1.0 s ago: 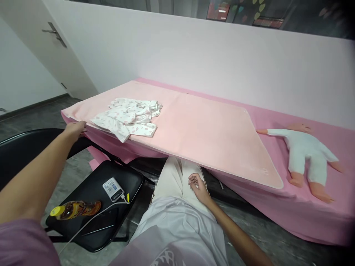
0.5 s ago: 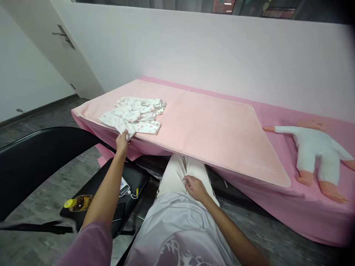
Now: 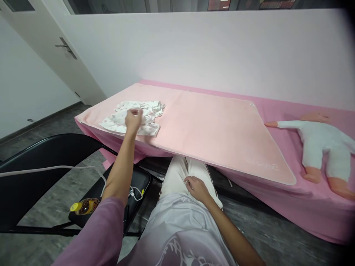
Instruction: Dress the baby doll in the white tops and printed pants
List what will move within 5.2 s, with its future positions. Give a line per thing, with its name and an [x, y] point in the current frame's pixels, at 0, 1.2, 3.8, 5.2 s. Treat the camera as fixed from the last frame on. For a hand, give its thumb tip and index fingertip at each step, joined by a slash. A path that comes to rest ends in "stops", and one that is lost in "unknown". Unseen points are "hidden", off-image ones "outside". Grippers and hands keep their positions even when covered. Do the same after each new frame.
left hand: [140, 110]/[136, 112] [171, 151]/[172, 139] unknown
right hand: [188, 183]/[185, 183] [188, 184]/[184, 185] [185, 188]/[182, 187] [179, 169]/[183, 162]

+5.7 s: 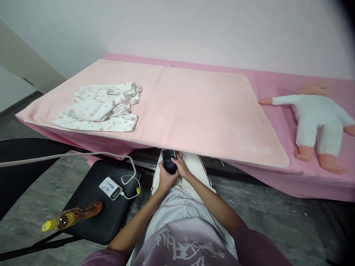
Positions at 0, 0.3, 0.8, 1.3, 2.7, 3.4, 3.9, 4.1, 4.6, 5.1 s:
black smartphone: [170, 161] [174, 162] [174, 163] [173, 163] [174, 162] [174, 167] stops
left hand: [180, 170]/[166, 160] [177, 163]/[169, 158] [171, 166]/[171, 157] [172, 171]/[170, 158] [174, 169]/[172, 158] [173, 174]/[171, 162] stops
right hand: [172, 158]/[170, 153] [178, 154]/[174, 152] stops

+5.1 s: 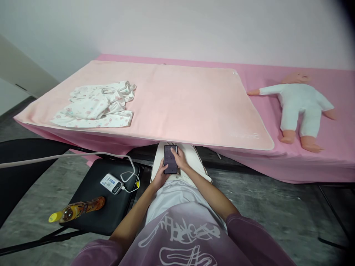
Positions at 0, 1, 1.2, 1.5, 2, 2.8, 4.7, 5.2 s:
left hand: [169, 164]/[169, 156] [168, 164]/[167, 155] [167, 163]/[167, 155] [168, 163]/[168, 155] [163, 159]/[168, 154] stops

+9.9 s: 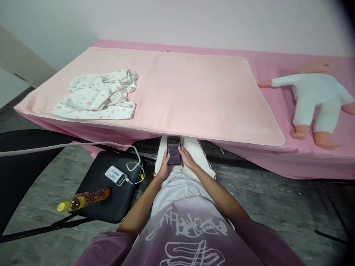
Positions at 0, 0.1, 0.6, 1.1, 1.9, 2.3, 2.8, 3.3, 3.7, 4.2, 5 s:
right hand: [179, 146]/[175, 148] [178, 147]/[175, 149] [173, 154]/[174, 149] [179, 140]/[178, 145] [180, 140]/[180, 147] [180, 140]/[180, 148] [179, 151]/[178, 146] [179, 160]/[179, 146] [179, 159]/[179, 146] [177, 158]/[177, 147] [176, 157]/[177, 148]

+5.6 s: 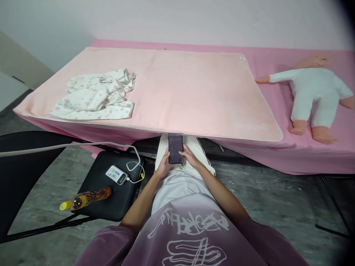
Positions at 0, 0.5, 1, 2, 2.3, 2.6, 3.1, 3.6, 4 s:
right hand: [179, 152]/[176, 146] [177, 158]/[175, 146] [175, 160]/[174, 146] [179, 153]/[176, 144] [177, 154]/[177, 147] [176, 153]/[178, 147] [177, 159]/[175, 147] [177, 153]/[176, 147] [179, 152]/[176, 146]

